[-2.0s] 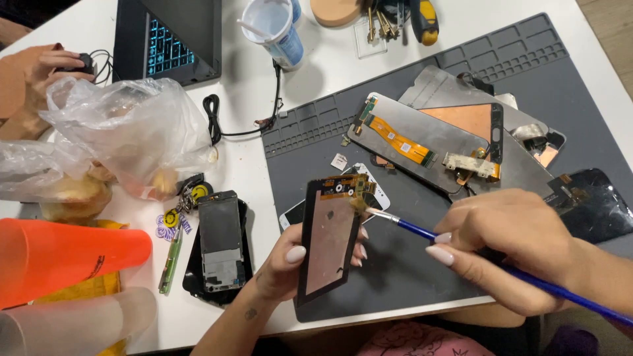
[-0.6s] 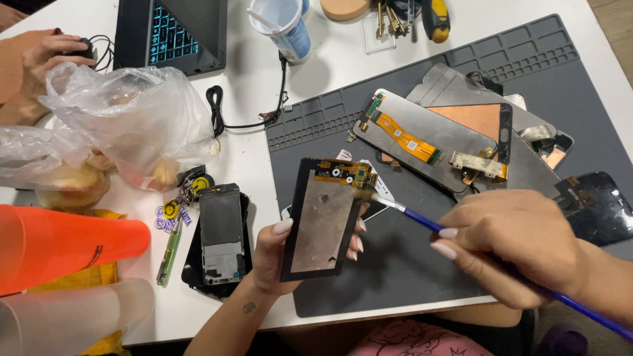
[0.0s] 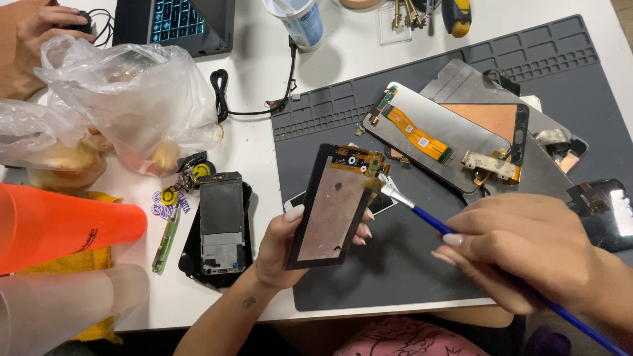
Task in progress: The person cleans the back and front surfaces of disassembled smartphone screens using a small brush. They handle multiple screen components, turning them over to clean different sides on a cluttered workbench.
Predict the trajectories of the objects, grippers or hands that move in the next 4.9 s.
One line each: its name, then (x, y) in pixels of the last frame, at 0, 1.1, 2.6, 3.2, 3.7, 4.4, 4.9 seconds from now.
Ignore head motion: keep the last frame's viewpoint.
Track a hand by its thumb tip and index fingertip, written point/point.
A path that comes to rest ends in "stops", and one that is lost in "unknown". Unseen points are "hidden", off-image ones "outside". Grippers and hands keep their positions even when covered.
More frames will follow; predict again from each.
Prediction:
blue-handled paintbrush: (494, 268) (475, 286) (491, 257) (489, 277) (481, 273) (486, 250) (468, 262)
black-bordered display panel with a glossy gold face: (333, 208) (325, 200) (335, 208) (340, 206) (351, 208) (360, 216) (351, 230)
left hand: (299, 210)/(359, 200) (289, 198)/(347, 180) (303, 212)/(362, 197) (310, 206)/(366, 195) (321, 204)/(377, 200) (334, 210)/(387, 216) (333, 209)/(386, 214)
right hand: (442, 252)/(459, 248) (421, 279)/(438, 280) (440, 250)/(459, 249) (428, 269)/(435, 264) (425, 266)/(441, 264) (434, 241)/(461, 246) (424, 257)/(436, 251)

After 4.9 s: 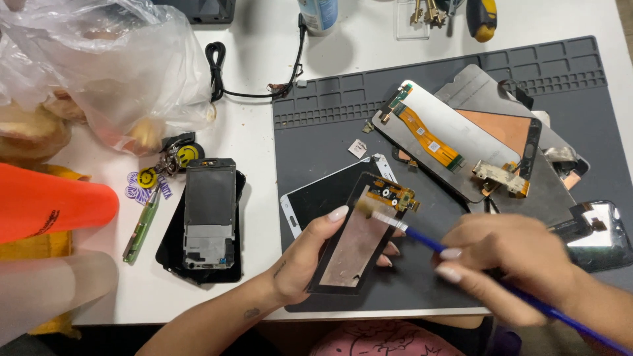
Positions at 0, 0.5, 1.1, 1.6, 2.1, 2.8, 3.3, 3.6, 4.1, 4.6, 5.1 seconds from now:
blue-handled paintbrush: (493, 279) (474, 288) (454, 318) (455, 315) (462, 316) (476, 328) (477, 298) (477, 292) (492, 279) (486, 294) (488, 300)
black-bordered display panel with a glossy gold face: (359, 233) (362, 218) (361, 215) (362, 214) (365, 214) (356, 210) (350, 205) (348, 205) (348, 205) (358, 212) (369, 221)
left hand: (343, 209)/(395, 218) (329, 196)/(388, 199) (331, 195)/(394, 204) (332, 194)/(391, 201) (334, 194)/(392, 203) (324, 191)/(382, 197) (315, 185)/(374, 183) (311, 185)/(373, 183) (315, 189)/(373, 186) (325, 196)/(379, 194) (339, 201)/(395, 221)
right hand: (443, 270)/(458, 264) (430, 278)/(449, 277) (403, 320)/(416, 315) (409, 313)/(426, 312) (407, 325)/(418, 313) (413, 311)/(447, 312) (433, 286)/(442, 284) (435, 278)/(441, 279) (454, 263)/(466, 270) (435, 284)/(432, 278) (430, 291)/(436, 290)

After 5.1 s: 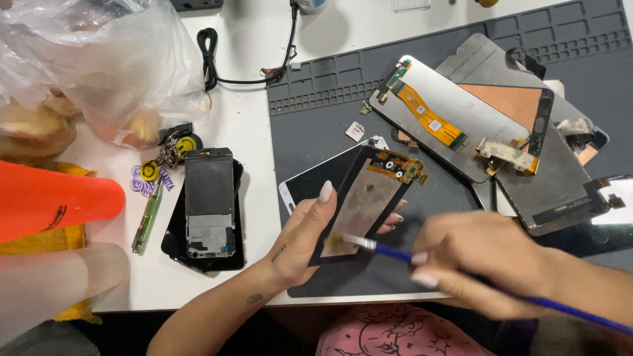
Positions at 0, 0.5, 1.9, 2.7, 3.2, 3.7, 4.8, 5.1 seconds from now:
blue-handled paintbrush: (485, 285) (484, 292) (505, 271) outside outside (557, 159) (604, 175) (537, 297)
black-bordered display panel with a glossy gold face: (363, 206) (358, 201) (367, 210) (461, 174) (530, 132) (543, 136) stops
white Samsung phone screen: (318, 182) (318, 182) (318, 182) (318, 182) (358, 190) (364, 209) (395, 236) (368, 204)
left hand: (332, 187)/(393, 205) (321, 183)/(385, 192) (337, 190)/(396, 208) (440, 259)/(403, 171) (365, 223)/(332, 161) (356, 201)/(340, 184) (351, 245)/(412, 219) (303, 208)/(395, 200)
right hand: (424, 276)/(431, 274) (424, 281)/(434, 281) (452, 258)/(455, 255) (534, 148)/(584, 136) (612, 86)/outside (488, 161)/(510, 159) (575, 186)/(540, 172) (487, 300)/(499, 289)

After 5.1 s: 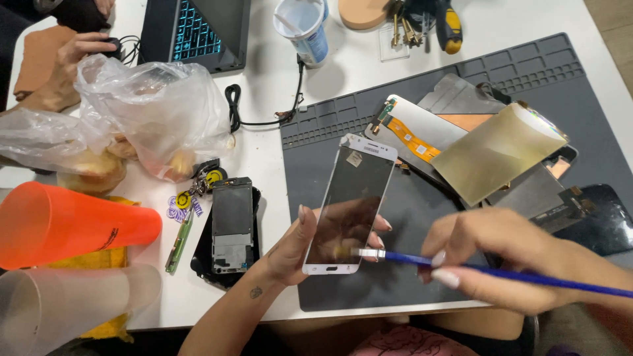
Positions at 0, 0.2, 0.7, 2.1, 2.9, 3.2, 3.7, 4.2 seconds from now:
blue-handled paintbrush: (485, 271) (461, 272) (487, 242) (480, 260) (489, 261) (474, 273) (463, 284) (464, 272)
white Samsung phone screen: (351, 206) (362, 212) (363, 219) (345, 207) (333, 203) (335, 203) (332, 199) (333, 197)
left hand: (301, 211)/(383, 210) (316, 221)/(392, 220) (331, 225)/(392, 219) (304, 207)/(378, 215) (291, 201)/(370, 205) (296, 200)/(371, 200) (298, 194)/(366, 197) (296, 194)/(364, 200)
right hand: (446, 276)/(457, 269) (423, 280)/(438, 277) (483, 255)/(482, 240) (449, 249)/(466, 254) (451, 255)/(471, 259) (443, 269)/(455, 273) (427, 283)/(453, 289) (435, 270)/(444, 276)

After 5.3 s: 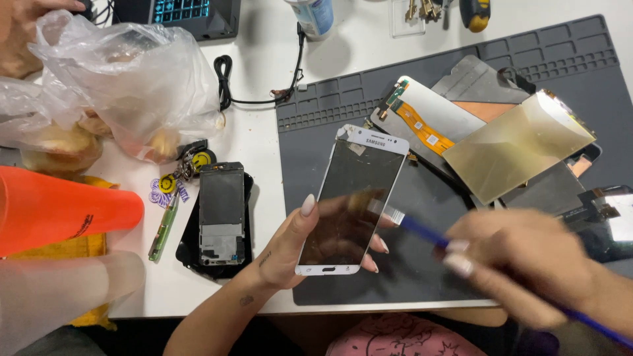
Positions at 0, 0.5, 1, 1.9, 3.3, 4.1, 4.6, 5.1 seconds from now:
blue-handled paintbrush: (500, 268) (474, 294) (473, 303) (473, 308) (487, 265) (503, 257) (494, 274) (493, 283)
white Samsung phone screen: (352, 201) (355, 196) (359, 195) (346, 185) (366, 201) (349, 195) (342, 189) (338, 187)
left hand: (310, 201)/(384, 205) (317, 194)/(382, 191) (325, 191)/(389, 185) (305, 180)/(373, 176) (323, 194)/(393, 213) (302, 188)/(381, 191) (295, 179)/(374, 179) (293, 176)/(368, 176)
right hand: (456, 265)/(476, 271) (432, 289)/(445, 292) (415, 293)/(425, 292) (418, 297)/(444, 299) (443, 253)/(464, 257) (463, 240)/(485, 244) (453, 263)/(478, 268) (447, 273)/(472, 281)

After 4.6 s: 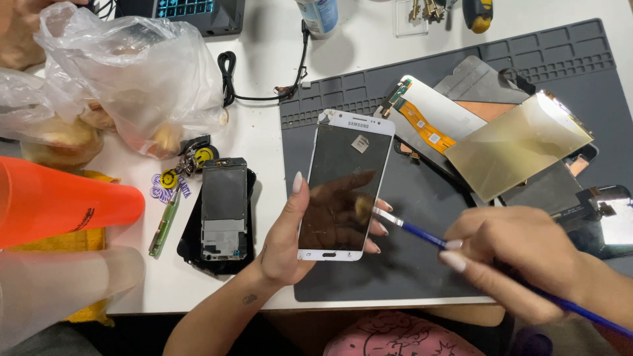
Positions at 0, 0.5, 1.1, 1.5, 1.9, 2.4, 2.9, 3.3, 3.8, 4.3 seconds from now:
blue-handled paintbrush: (494, 270) (494, 280) (483, 296) (489, 290) (462, 297) (457, 303) (471, 288) (486, 278) (484, 263) (479, 246)
white Samsung phone screen: (345, 186) (341, 184) (338, 182) (334, 179) (344, 182) (342, 182) (343, 183) (325, 178) (321, 179) (328, 187)
left hand: (299, 175)/(376, 177) (296, 173)/(371, 174) (296, 171)/(367, 172) (291, 171)/(360, 167) (303, 181)/(369, 170) (303, 184)/(366, 170) (300, 179)/(367, 171) (279, 176)/(351, 163) (279, 192)/(343, 160) (289, 203)/(353, 163)
right hand: (454, 259)/(479, 264) (449, 269)/(472, 277) (429, 281)/(450, 286) (433, 270)/(447, 278) (412, 291)/(422, 287) (422, 302)/(423, 303) (428, 276)/(436, 281) (449, 260)/(458, 271) (446, 243)/(453, 252) (453, 227)/(459, 235)

